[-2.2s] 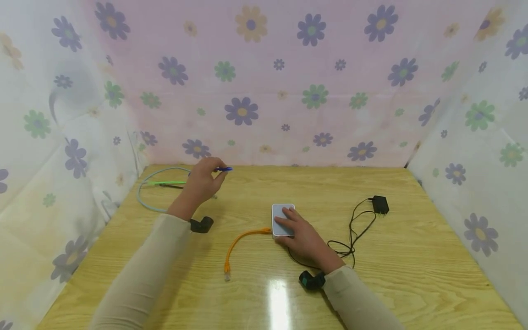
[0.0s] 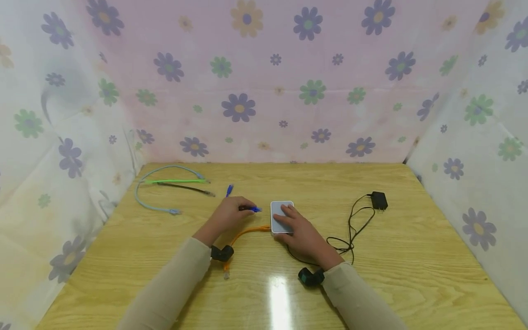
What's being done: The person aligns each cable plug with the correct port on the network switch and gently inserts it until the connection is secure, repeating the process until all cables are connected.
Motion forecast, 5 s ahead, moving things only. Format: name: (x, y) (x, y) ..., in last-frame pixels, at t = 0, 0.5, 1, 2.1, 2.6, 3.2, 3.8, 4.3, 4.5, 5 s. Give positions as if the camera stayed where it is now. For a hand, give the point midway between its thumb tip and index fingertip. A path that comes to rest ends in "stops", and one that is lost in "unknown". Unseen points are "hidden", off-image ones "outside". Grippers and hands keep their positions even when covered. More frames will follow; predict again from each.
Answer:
dark blue ethernet cable: (249, 209) (253, 214) (230, 211) (231, 213) (231, 213) (232, 214) (231, 213) (231, 212) (232, 213) (239, 221)
left hand: (250, 210) (254, 216) (256, 221) (261, 222) (262, 221) (262, 222) (263, 222) (263, 222) (259, 221) (247, 210)

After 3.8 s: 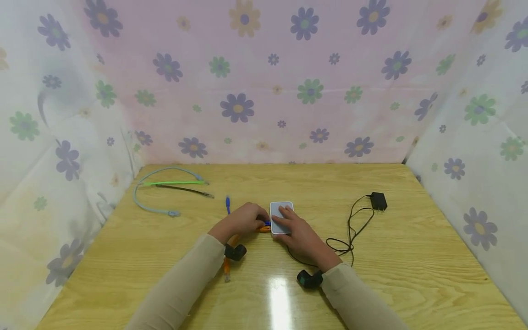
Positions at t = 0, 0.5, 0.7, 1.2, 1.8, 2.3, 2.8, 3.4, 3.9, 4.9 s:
dark blue ethernet cable: (229, 214) (230, 213) (231, 214) (237, 223) stops
left hand: (262, 223) (261, 223) (258, 222) (246, 211) (231, 199) (223, 195) (212, 193) (205, 191) (203, 194) (204, 197)

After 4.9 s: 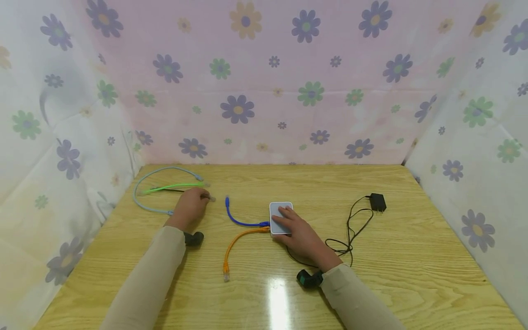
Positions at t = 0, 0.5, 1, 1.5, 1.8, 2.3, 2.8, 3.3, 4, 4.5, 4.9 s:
black ethernet cable: (181, 191) (179, 191) (176, 191) (197, 182) (204, 183) (209, 194) (212, 203) (215, 207) (214, 217) (217, 223) (219, 223)
left hand: (204, 197) (205, 190) (206, 183) (206, 176) (213, 179) (227, 190) (235, 197) (240, 202) (246, 213) (249, 219) (252, 220)

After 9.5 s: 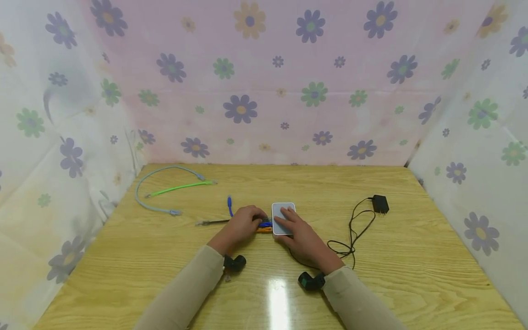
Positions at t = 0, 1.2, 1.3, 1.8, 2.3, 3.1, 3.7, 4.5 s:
black ethernet cable: (229, 221) (239, 218) stops
left hand: (259, 219) (248, 210) (246, 209) (236, 201) (226, 192) (212, 185) (207, 183) (202, 184)

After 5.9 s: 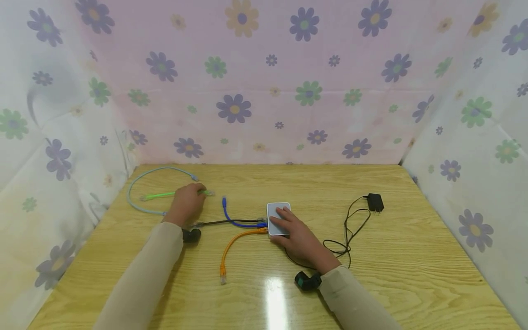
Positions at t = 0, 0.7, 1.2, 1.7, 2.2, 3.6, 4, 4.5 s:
neon green ethernet cable: (174, 194) (182, 195) (188, 198) (196, 203) (204, 205) (215, 216) (218, 217) (220, 218)
left hand: (200, 191) (208, 193) (214, 195) (224, 199) (234, 204) (246, 212) (249, 213) (250, 214)

